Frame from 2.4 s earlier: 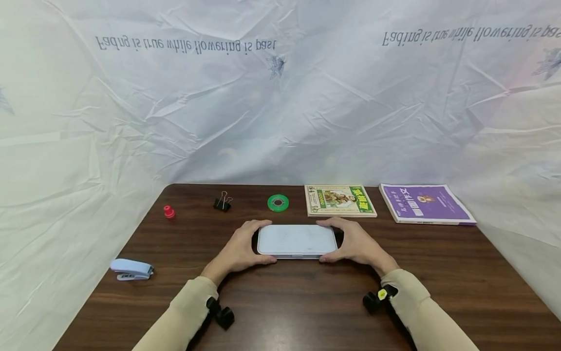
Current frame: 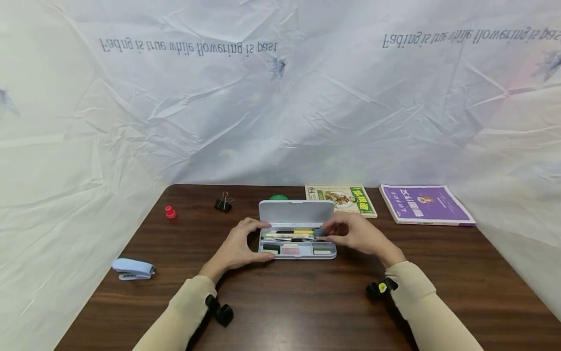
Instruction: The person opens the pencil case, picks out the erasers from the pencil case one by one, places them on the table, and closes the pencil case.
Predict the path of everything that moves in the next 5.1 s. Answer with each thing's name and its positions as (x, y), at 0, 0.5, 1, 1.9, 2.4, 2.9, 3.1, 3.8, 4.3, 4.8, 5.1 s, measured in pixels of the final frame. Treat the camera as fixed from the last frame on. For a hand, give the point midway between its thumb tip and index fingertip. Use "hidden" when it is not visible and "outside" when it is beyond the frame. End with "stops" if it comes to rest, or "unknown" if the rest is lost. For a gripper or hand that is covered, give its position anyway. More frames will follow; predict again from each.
salmon pink eraser: (323, 238) (332, 228) (378, 221) (384, 234) stops
dark blue-gray eraser: (320, 232) (320, 232) (320, 232) (320, 232) (320, 232) (321, 234) (321, 234) (329, 224) (376, 229) (387, 241) (389, 247)
right hand: (326, 237) (334, 231) (381, 225) (374, 223) (333, 225) (325, 235) (323, 237) (334, 225) (380, 232) (393, 247) (392, 253)

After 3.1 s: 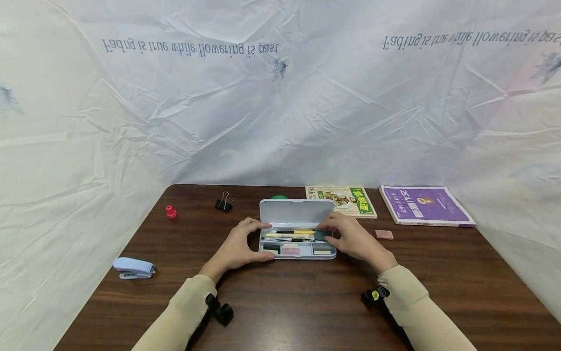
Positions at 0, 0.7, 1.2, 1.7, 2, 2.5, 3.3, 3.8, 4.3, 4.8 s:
dark blue-gray eraser: (321, 234) (330, 224) (376, 229) (387, 241) (388, 247) (389, 249) stops
gray eraser: (322, 247) (322, 247) (322, 247) (322, 247) (322, 247) (322, 247) (322, 247) (320, 247) (322, 240) (351, 221)
right hand: (323, 237) (334, 225) (380, 233) (393, 247) (392, 253) (392, 255) (336, 223) (321, 249) (324, 244) (355, 224)

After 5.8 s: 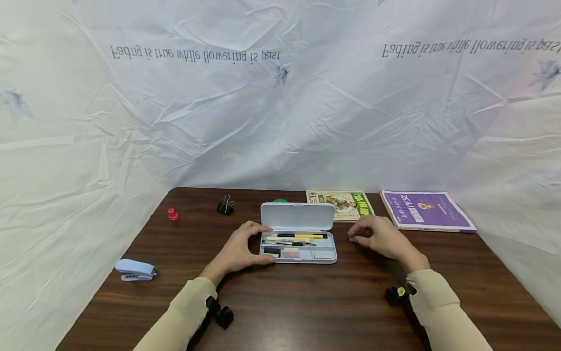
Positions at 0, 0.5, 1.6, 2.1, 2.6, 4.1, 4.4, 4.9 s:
white eraser: (323, 254) (323, 254) (319, 256) (319, 256) (319, 256) (361, 247) (359, 251) (361, 252)
right hand: (355, 239) (336, 236) (319, 260) (319, 261) (318, 260) (357, 250) (357, 255) (344, 233)

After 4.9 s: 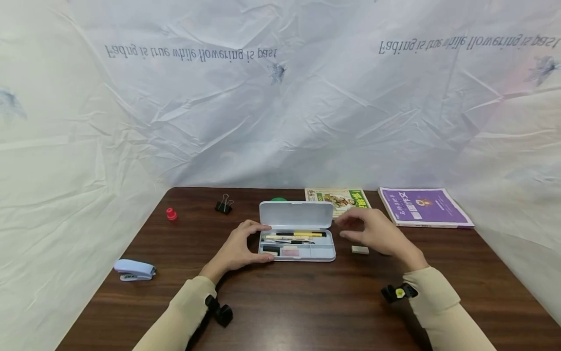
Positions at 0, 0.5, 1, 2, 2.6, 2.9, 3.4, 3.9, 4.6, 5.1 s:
light pink eraser: (290, 253) (290, 253) (288, 251) (296, 239) (358, 221) (380, 239) (397, 263) (393, 269) stops
right hand: (342, 231) (301, 224) (285, 252) (297, 243) (361, 226) (382, 244) (398, 267) (394, 274) (362, 235) (315, 223)

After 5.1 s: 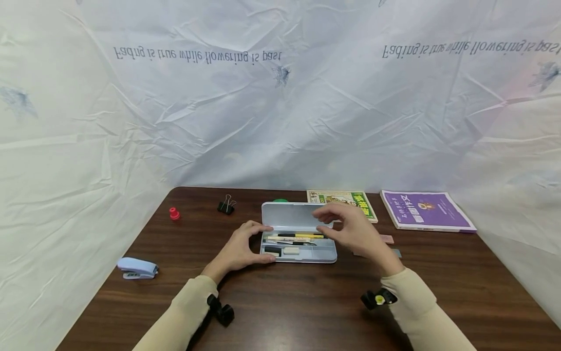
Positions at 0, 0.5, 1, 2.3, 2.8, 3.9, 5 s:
white eraser: (291, 251) (291, 251) (289, 250) (320, 226) (367, 236) (400, 287) (404, 288)
right hand: (318, 224) (291, 242) (287, 254) (320, 229) (368, 240) (403, 291) (304, 221)

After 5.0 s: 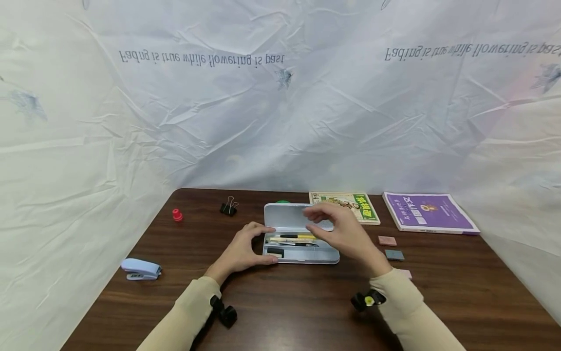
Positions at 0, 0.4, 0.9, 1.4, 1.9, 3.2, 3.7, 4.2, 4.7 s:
black eraser: (275, 252) (275, 252) (275, 251) (292, 233) (340, 220) (375, 269) (370, 270) (370, 270) hidden
right hand: (307, 222) (279, 232) (273, 255) (292, 234) (343, 223) (372, 274) (365, 263) (326, 235) (285, 233)

